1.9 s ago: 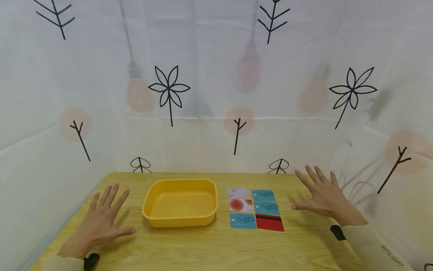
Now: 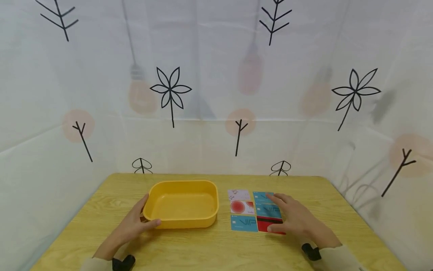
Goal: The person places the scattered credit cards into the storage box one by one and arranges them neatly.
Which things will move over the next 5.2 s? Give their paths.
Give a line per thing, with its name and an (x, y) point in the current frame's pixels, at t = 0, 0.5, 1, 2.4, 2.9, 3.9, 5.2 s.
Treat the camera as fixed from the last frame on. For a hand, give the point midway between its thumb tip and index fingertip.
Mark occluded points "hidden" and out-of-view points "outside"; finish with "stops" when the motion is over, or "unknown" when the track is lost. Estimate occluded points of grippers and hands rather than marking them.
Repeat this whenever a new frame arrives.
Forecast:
red card with black stripe: (269, 224) (269, 224) (269, 224) (270, 225) (272, 226) (272, 226) (253, 202)
right hand: (273, 212) (273, 221) (273, 225) (278, 228) (281, 228) (277, 229) (259, 205)

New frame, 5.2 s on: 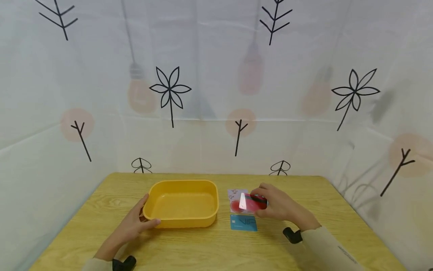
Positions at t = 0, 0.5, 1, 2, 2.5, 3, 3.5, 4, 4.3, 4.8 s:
red card with black stripe: (252, 202) (235, 196) (213, 192) (176, 187) (172, 191) (169, 196) (169, 200) stops
right hand: (259, 205) (240, 198) (219, 195) (182, 189) (178, 193) (175, 200) stops

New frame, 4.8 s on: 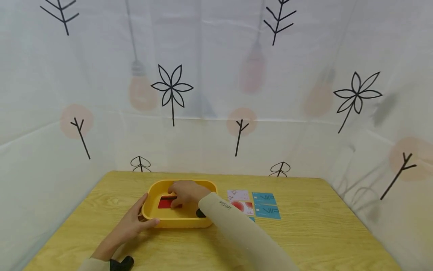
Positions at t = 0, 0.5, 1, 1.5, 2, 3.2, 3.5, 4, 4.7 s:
blue VIP card: (252, 219) (252, 219) (252, 219) (252, 219) (252, 219) (252, 219) (252, 219) (247, 229) (250, 231)
right hand: (175, 203) (181, 191) (195, 195) (210, 199) (227, 203) (247, 221) (247, 224) (249, 226) (251, 228)

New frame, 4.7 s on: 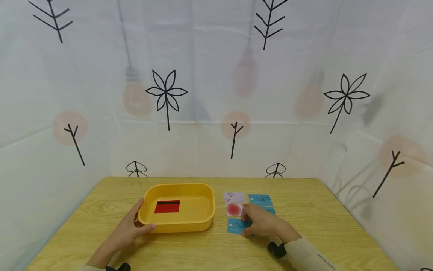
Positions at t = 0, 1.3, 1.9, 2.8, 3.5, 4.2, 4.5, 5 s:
blue VIP card: (239, 227) (240, 226) (240, 226) (239, 221) (237, 204) (224, 191) (213, 190) (203, 192)
right hand: (248, 229) (247, 229) (246, 229) (245, 223) (243, 206) (230, 193) (219, 192) (209, 194)

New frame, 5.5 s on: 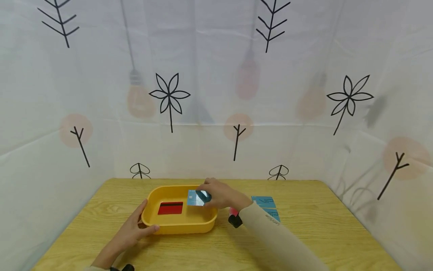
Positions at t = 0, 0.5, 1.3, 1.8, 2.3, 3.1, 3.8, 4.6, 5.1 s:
blue VIP card: (199, 198) (195, 202) (194, 206) stops
right hand: (204, 200) (201, 204) (200, 207) (200, 208) (200, 209) (200, 209) (200, 206) (211, 200) (224, 202)

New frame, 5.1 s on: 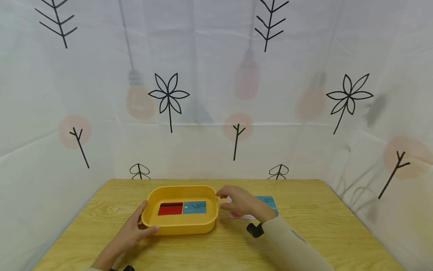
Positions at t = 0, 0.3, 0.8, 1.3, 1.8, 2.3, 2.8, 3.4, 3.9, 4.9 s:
right hand: (223, 202) (230, 204) (235, 205) (239, 208) (243, 212) (246, 214) (248, 216) (249, 216) (245, 211) (243, 205)

